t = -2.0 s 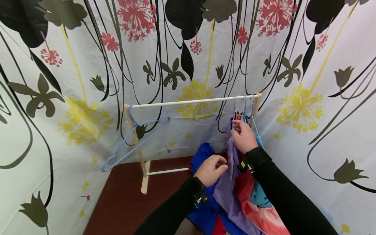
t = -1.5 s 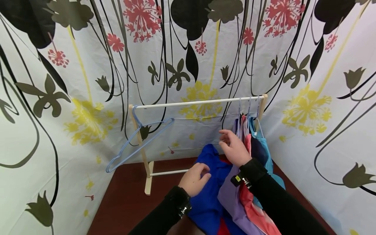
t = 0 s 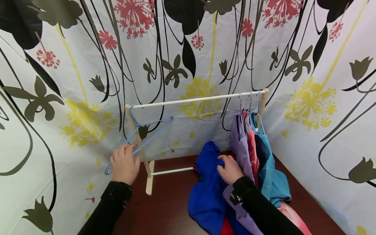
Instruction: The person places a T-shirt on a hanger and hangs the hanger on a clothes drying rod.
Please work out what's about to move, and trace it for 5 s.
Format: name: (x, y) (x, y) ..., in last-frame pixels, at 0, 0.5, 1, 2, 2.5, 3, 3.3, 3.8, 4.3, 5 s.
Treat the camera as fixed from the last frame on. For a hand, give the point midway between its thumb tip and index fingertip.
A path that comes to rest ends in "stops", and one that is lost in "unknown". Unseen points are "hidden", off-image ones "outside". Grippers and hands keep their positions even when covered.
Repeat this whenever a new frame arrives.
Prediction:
light blue wire hanger: (140, 140) (140, 139) (139, 139) (140, 141) (141, 139) (146, 137) (155, 145) (171, 158) (174, 163) (177, 167)
left hand: (137, 153) (125, 156) (124, 156) (128, 160) (135, 160) (137, 159) (145, 172) (155, 187) (162, 189) (163, 193)
right hand: (221, 162) (222, 162) (223, 164) (225, 167) (225, 170) (225, 169) (224, 172) (216, 170) (208, 162) (201, 167)

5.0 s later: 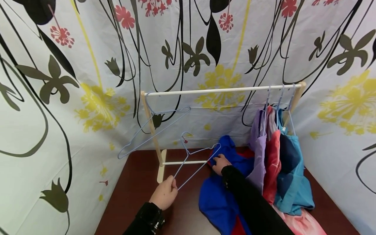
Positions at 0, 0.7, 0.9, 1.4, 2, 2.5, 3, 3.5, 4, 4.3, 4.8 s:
light blue wire hanger: (192, 162) (189, 162) (189, 162) (190, 165) (193, 171) (198, 169) (201, 167) (204, 166) (206, 166) (206, 166) (210, 168)
royal blue T-shirt: (220, 188) (219, 187) (219, 186) (220, 187) (221, 189) (221, 191) (221, 193) (220, 194) (221, 196) stops
left hand: (177, 188) (174, 189) (174, 189) (172, 192) (171, 199) (177, 197) (183, 194) (188, 191) (192, 191) (195, 191) (200, 188)
right hand: (216, 163) (219, 160) (221, 156) (228, 151) (231, 149) (227, 151) (223, 153) (216, 153) (211, 157) stops

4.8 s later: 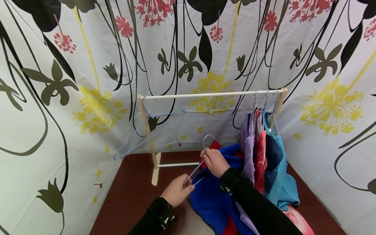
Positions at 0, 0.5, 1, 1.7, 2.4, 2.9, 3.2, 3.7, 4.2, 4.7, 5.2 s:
light blue wire hanger: (203, 166) (206, 164) (208, 163) (217, 160) (218, 161) (213, 163) (208, 166) (208, 168) (212, 166) (213, 162) (211, 162)
left hand: (194, 185) (193, 182) (195, 188) (186, 189) (183, 191) (191, 186) (200, 180) (205, 170) (197, 181) (194, 183) (191, 183)
right hand: (203, 157) (208, 153) (210, 151) (220, 147) (223, 149) (217, 152) (211, 155) (210, 158) (213, 157) (221, 153) (231, 151)

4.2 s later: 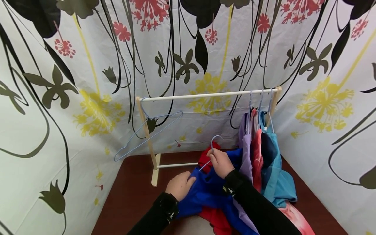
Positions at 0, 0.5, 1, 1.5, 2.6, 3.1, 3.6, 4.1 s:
light blue wire hanger: (210, 164) (211, 161) (209, 160) (208, 159) (213, 155) (215, 153) (216, 154) (213, 158)
royal blue T-shirt: (209, 191) (212, 189) (212, 187) (212, 187) (212, 184) (213, 184) (214, 185) (214, 187)
left hand: (195, 180) (193, 182) (190, 182) (189, 182) (182, 188) (178, 199) (176, 196) (191, 188)
right hand: (211, 155) (219, 151) (228, 150) (225, 152) (228, 148) (232, 147) (233, 148) (229, 150)

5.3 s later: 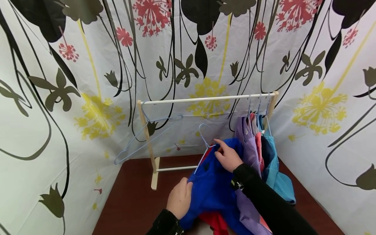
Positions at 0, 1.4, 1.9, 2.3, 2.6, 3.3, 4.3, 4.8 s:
light blue wire hanger: (208, 153) (232, 127) (236, 123) (237, 123) (236, 123) (241, 123) stops
royal blue T-shirt: (214, 187) (228, 181) (232, 178) (232, 178) (231, 179) (237, 182) (241, 183) (238, 159)
left hand: (194, 186) (232, 162) (236, 153) (238, 150) (240, 149) (249, 154) (245, 155) (234, 164)
right hand: (218, 146) (235, 118) (240, 114) unknown

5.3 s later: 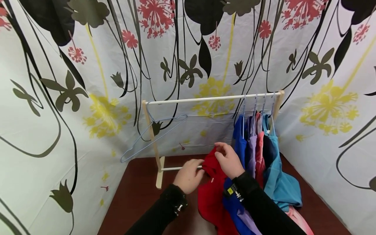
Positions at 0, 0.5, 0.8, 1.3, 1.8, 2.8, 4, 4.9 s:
light blue wire hanger: (153, 134) (153, 134) (153, 134) (156, 133) (155, 131) (173, 154) (182, 167) (182, 167)
red T-shirt: (213, 195) (213, 195) (213, 195) (213, 195) (213, 195) (213, 195) (213, 195) (203, 157)
left hand: (206, 165) (163, 157) (146, 144) (147, 147) (153, 147) (164, 174) (173, 189) (171, 189)
right hand: (219, 149) (223, 158) (223, 161) (222, 164) (221, 167) (217, 169) (211, 164) (216, 157)

